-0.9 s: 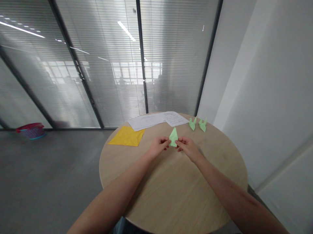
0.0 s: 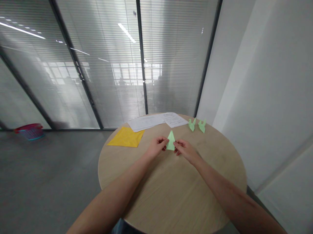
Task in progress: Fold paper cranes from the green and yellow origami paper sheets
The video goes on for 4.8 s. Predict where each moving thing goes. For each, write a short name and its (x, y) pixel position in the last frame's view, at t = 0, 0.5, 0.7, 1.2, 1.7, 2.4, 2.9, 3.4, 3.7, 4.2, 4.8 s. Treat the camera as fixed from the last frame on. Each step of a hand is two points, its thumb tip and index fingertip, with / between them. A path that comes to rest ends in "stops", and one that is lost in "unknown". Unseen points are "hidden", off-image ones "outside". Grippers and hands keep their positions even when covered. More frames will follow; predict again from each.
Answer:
left hand: (169, 140)/(168, 144) (170, 141)/(169, 144) (170, 142)/(170, 143) (171, 143)/(170, 143) (170, 141)/(170, 141) (172, 144)/(172, 143) (171, 144)/(170, 145) (168, 143)/(171, 144) (169, 144)/(170, 143) (171, 145)/(173, 145) (172, 143)/(170, 136)
right hand: (173, 143)/(173, 148) (172, 145)/(174, 152) (174, 143)/(175, 149) (173, 144)/(172, 146) (174, 143)/(173, 145) (175, 143)/(173, 143) (174, 145)/(171, 142) (171, 149)/(170, 145) (171, 148)/(171, 144) (171, 149)/(171, 143) (174, 143)/(178, 141)

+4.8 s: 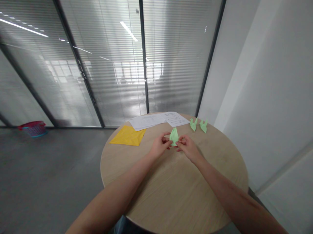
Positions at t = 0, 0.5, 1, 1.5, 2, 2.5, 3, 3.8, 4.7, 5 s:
green origami paper crane: (174, 137) (174, 137) (174, 140) (174, 140) (175, 138) (174, 139) (174, 140) (173, 141) (175, 142) (174, 146)
left hand: (173, 142)/(172, 135) (172, 142)/(171, 136) (172, 141)/(173, 141) (171, 142)/(172, 142) (171, 142)/(174, 142) (174, 142)/(175, 140) (173, 141)/(172, 133) (173, 141)/(170, 140) (173, 142)/(173, 144) (173, 142)/(174, 144)
right hand: (176, 142)/(179, 141) (176, 142)/(177, 140) (178, 142)/(175, 142) (176, 144)/(179, 141) (175, 145)/(175, 143) (175, 144)/(175, 143) (176, 142)/(178, 138) (177, 142)/(175, 142) (175, 144)/(173, 145) (173, 146)/(171, 148)

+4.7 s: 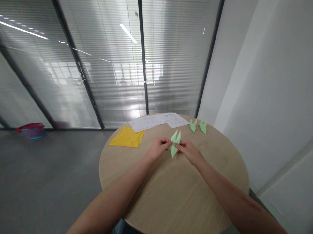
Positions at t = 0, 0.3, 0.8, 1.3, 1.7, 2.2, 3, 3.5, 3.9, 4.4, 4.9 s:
green origami paper crane: (175, 144) (174, 147) (174, 149) (174, 152) (173, 153) (174, 154) (174, 153) (175, 160) (176, 161) (175, 157) (177, 148)
left hand: (173, 143)/(172, 146) (173, 143)/(174, 145) (174, 144)/(172, 147) (172, 141)/(171, 144) (163, 133)/(164, 135) (174, 145)/(172, 148) (173, 145)/(172, 147) (172, 154)/(172, 155) (169, 153)/(169, 155) (163, 141)/(163, 142) (173, 145)/(172, 148)
right hand: (174, 145)/(173, 147) (173, 148)/(171, 149) (172, 148)/(170, 151) (171, 152)/(171, 153) (171, 154)/(172, 157) (171, 153)/(171, 156) (171, 154)/(171, 156) (172, 161)/(174, 164) (173, 163)/(175, 165) (173, 158)/(174, 161) (174, 148)/(173, 150)

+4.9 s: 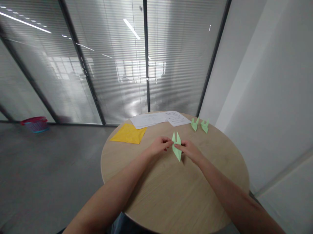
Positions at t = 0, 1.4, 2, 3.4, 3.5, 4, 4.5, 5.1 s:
green origami paper crane: (177, 146) (174, 139) (173, 141) (176, 151) stops
left hand: (173, 143)/(172, 146) (171, 139)/(171, 137) stops
right hand: (174, 145)/(173, 147) (177, 141)/(176, 139) (176, 143)/(175, 141) (176, 149)/(176, 149) (176, 148)/(175, 149) (176, 146)/(175, 146) stops

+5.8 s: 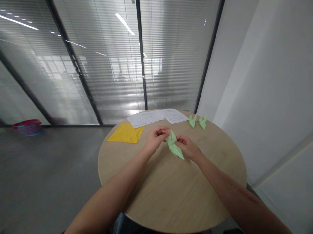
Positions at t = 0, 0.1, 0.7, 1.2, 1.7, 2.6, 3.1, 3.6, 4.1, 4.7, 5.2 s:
left hand: (169, 134)/(168, 130) (166, 131)/(168, 127) (170, 135)/(169, 137) (170, 135)/(170, 136) (173, 139)/(171, 144) (175, 140)/(171, 146) (177, 145)/(173, 150) stops
right hand: (174, 143)/(174, 143) (174, 142)/(175, 143) (173, 144)/(177, 146) (176, 138)/(178, 141) (177, 137)/(176, 138) (177, 136)/(177, 139) (176, 137)/(176, 141) (177, 137)/(176, 140) (176, 137)/(176, 141) (178, 136)/(176, 138) (179, 135)/(177, 138)

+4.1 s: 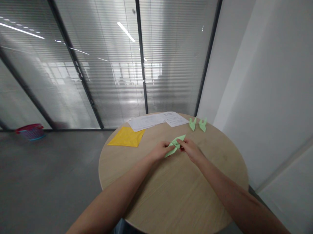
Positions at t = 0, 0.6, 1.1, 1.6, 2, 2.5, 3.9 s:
green origami paper crane: (176, 144) (177, 145) (177, 144) (175, 140) (171, 136) (174, 142) (208, 136)
left hand: (176, 146)/(173, 153) (176, 147)/(174, 153) (177, 147)/(175, 153) (175, 144)/(174, 147) (171, 140)/(171, 142) (166, 137)/(170, 145) (172, 146)/(170, 150)
right hand: (177, 140)/(177, 144) (179, 139)/(177, 142) (180, 138)/(178, 141) (184, 134)/(178, 140) (180, 138)/(179, 134) (180, 138)/(180, 138) (211, 130)/(212, 131)

